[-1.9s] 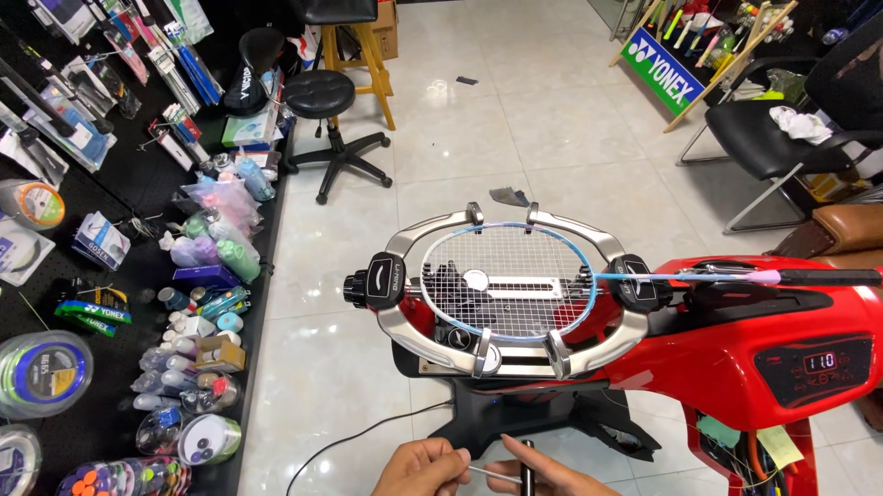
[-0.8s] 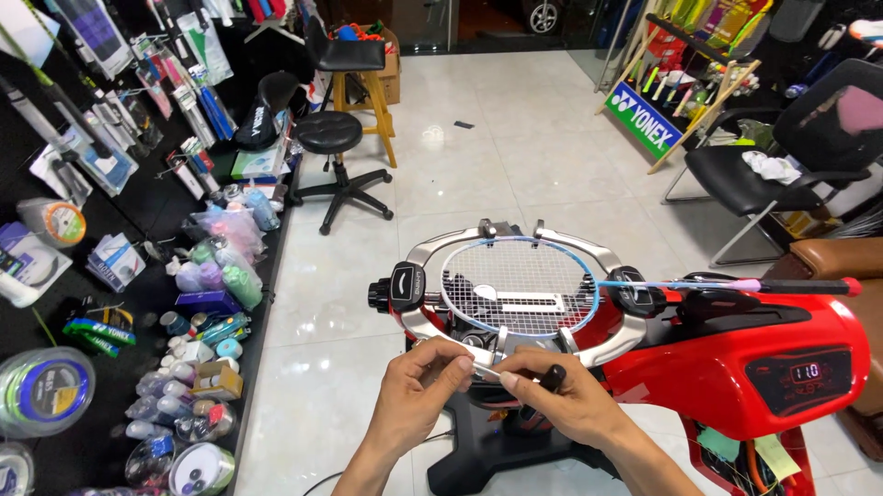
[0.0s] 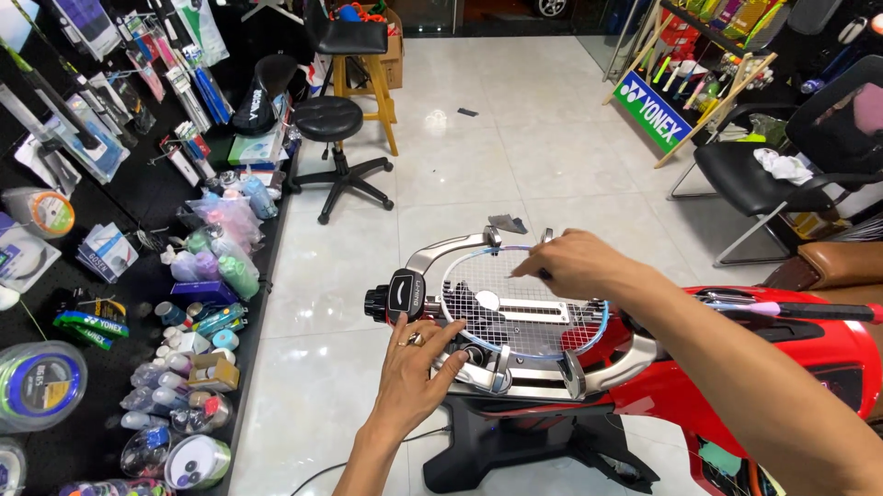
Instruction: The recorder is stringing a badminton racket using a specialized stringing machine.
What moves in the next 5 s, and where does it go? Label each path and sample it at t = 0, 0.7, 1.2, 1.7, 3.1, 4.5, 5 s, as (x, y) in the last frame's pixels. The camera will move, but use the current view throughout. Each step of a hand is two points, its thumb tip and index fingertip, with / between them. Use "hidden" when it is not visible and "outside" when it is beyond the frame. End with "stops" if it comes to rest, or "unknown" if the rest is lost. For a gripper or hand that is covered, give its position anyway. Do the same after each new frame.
black-handled stringing awl: (538, 274) (499, 294) (523, 309) (537, 309) outside (507, 272) (521, 294)
left hand: (465, 355)/(464, 324) (456, 352)/(456, 320) (458, 354)/(442, 310) (461, 354)/(445, 309) (456, 352)/(446, 324) (463, 379)/(449, 344) (453, 369)/(443, 336)
right hand: (534, 275)/(512, 277) (502, 299)/(471, 293) (529, 313)/(488, 309) (524, 316)/(499, 315) outside/(739, 455) (501, 276)/(475, 273) (531, 294)/(491, 284)

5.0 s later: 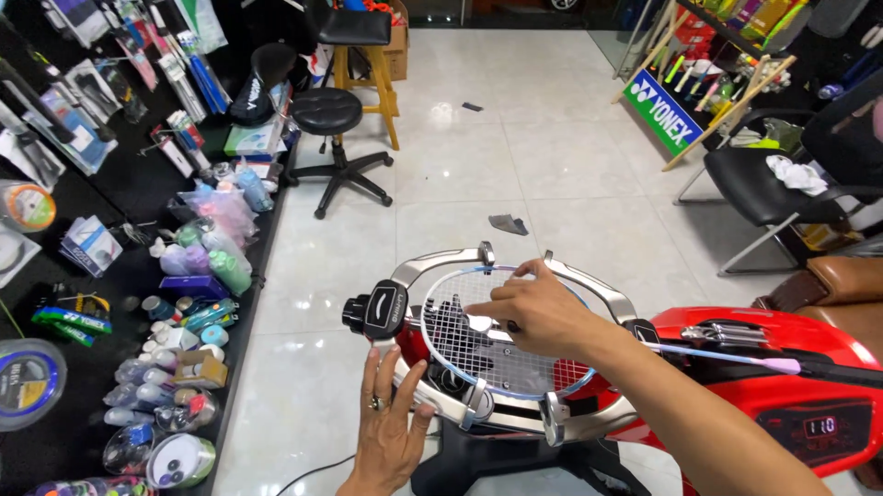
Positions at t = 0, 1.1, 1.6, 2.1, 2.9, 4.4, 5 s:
black-handled stringing awl: (505, 324) outside hidden hidden hidden hidden hidden
blue and pink badminton racket: (608, 340) (564, 342) (524, 329) (524, 329) (608, 343) (601, 382) (581, 369)
silver racket mounting turntable: (508, 340) (488, 338) (468, 320) (468, 320) (514, 330) (511, 354) (512, 338)
right hand: (516, 324)/(473, 311) outside/(685, 481) outside outside (698, 366)/(678, 356) (687, 416)/(669, 401) (647, 434)/(648, 407)

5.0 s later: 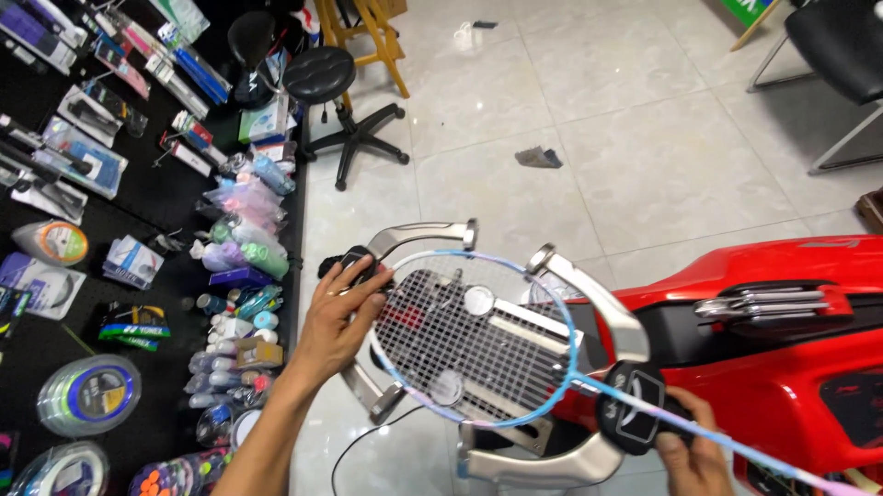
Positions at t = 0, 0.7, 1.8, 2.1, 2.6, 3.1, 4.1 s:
blue and pink badminton racket: (573, 375) (560, 381) (559, 388) (553, 390) (553, 389) (578, 376) (608, 366)
left hand: (382, 299)/(392, 274) (380, 294)/(391, 270) (377, 295)/(389, 271) (373, 292)/(386, 270) (374, 293)/(385, 270) (316, 261)/(337, 240) (315, 257)/(318, 254)
right hand: (662, 430)/(668, 394) (637, 458)/(672, 399) (656, 443)/(667, 402) (662, 450)/(671, 405) (651, 454)/(672, 403) (723, 448)/(694, 420) (777, 470)/(743, 451)

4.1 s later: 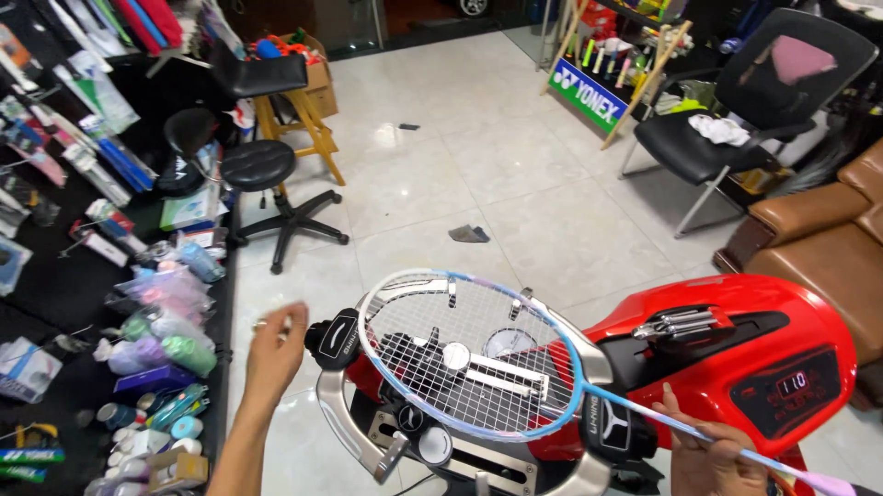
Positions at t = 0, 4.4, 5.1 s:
blue and pink badminton racket: (582, 386) outside outside
left hand: (306, 316)/(303, 316) outside outside
right hand: (726, 447)/(699, 436) outside outside

